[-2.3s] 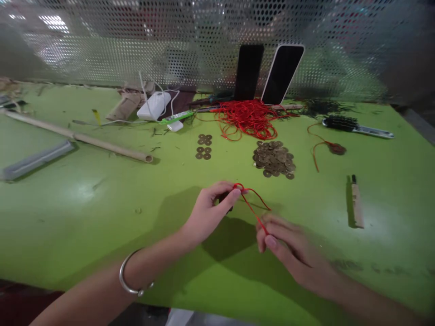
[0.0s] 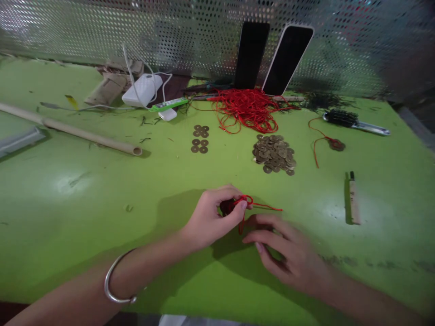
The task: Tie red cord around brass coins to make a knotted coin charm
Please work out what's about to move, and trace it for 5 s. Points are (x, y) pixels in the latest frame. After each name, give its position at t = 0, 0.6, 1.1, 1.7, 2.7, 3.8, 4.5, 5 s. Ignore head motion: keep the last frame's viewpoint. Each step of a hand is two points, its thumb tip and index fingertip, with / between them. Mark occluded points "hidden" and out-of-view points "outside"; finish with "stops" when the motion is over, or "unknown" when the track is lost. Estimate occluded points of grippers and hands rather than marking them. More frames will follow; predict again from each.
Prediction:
red cord knotted with brass coins: (242, 202) (250, 223) stops
left hand: (248, 204)/(250, 212) (251, 228)/(251, 236) (251, 229)/(248, 238) (258, 230)/(254, 237) (254, 228)/(255, 237) stops
right hand: (261, 244)/(248, 243) (266, 225)/(260, 222) (264, 223)/(260, 224) (265, 222)/(260, 224) (266, 222)/(259, 218) (267, 215)/(263, 215) (264, 220)/(258, 213) (262, 221)/(257, 220)

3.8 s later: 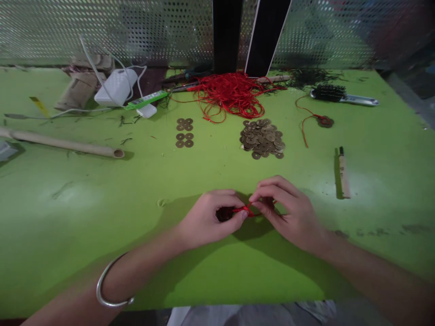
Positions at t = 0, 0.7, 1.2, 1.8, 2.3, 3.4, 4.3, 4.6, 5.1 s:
red cord knotted with brass coins: (243, 210) (243, 209) (242, 210) (243, 209) (243, 210) (244, 209) (245, 213) (244, 210) (241, 200)
right hand: (256, 202)/(252, 203) (253, 208)/(247, 202) (251, 208)/(247, 208) (251, 207)/(247, 204) (257, 198)/(255, 198) (254, 203)/(250, 204) (259, 196)/(255, 194) (252, 204)/(247, 201) (254, 203)/(251, 180)

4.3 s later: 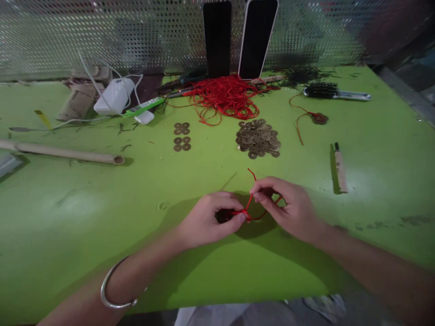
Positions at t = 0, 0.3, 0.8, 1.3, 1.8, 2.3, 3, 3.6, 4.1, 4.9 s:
red cord knotted with brass coins: (243, 212) (242, 210) (239, 200) (232, 189) (226, 181) (226, 187) (243, 203) (243, 202) (242, 203) (240, 193)
left hand: (245, 216)/(245, 223) (245, 213)/(249, 219) (244, 205)/(247, 213) (235, 190)/(241, 197) (226, 181)/(233, 188) (225, 182)/(230, 196) (244, 207)/(249, 212) (243, 203)/(254, 212) (243, 210)/(254, 209) (242, 203)/(240, 194)
right hand: (255, 195)/(251, 193) (250, 203)/(244, 201) (251, 202)/(247, 180) (252, 210)/(257, 218) (260, 212)/(270, 224) (258, 220)/(269, 231) (252, 203)/(247, 202) (251, 197)/(246, 201) (248, 203)/(249, 205) (243, 195)/(245, 193)

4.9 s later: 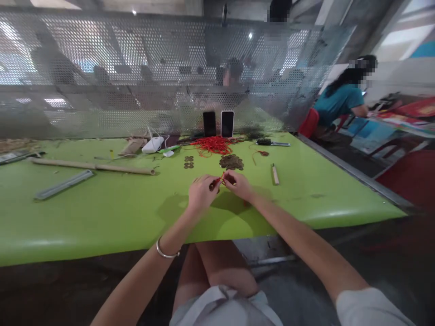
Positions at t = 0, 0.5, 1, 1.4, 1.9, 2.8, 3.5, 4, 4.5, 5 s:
red cord knotted with brass coins: (220, 180) (222, 186) (218, 185) (216, 183) (213, 183) (206, 177) (213, 181) (215, 184) (215, 182) (206, 179)
left hand: (220, 182)/(220, 181) (218, 186)/(220, 182) (215, 188)/(219, 185) (213, 185)/(218, 182) (217, 185)/(216, 184) (206, 176)/(207, 176) (213, 180)/(215, 180) (215, 183)/(217, 183) (214, 181)/(216, 182) (207, 177)/(206, 179)
right hand: (221, 181)/(223, 182) (213, 182)/(212, 180) (214, 181)/(213, 177) (214, 182)/(214, 178) (213, 185)/(213, 180) (208, 192)/(208, 187) (214, 188)/(214, 181) (212, 189)/(213, 183) (213, 188)/(213, 182) (215, 185)/(214, 182)

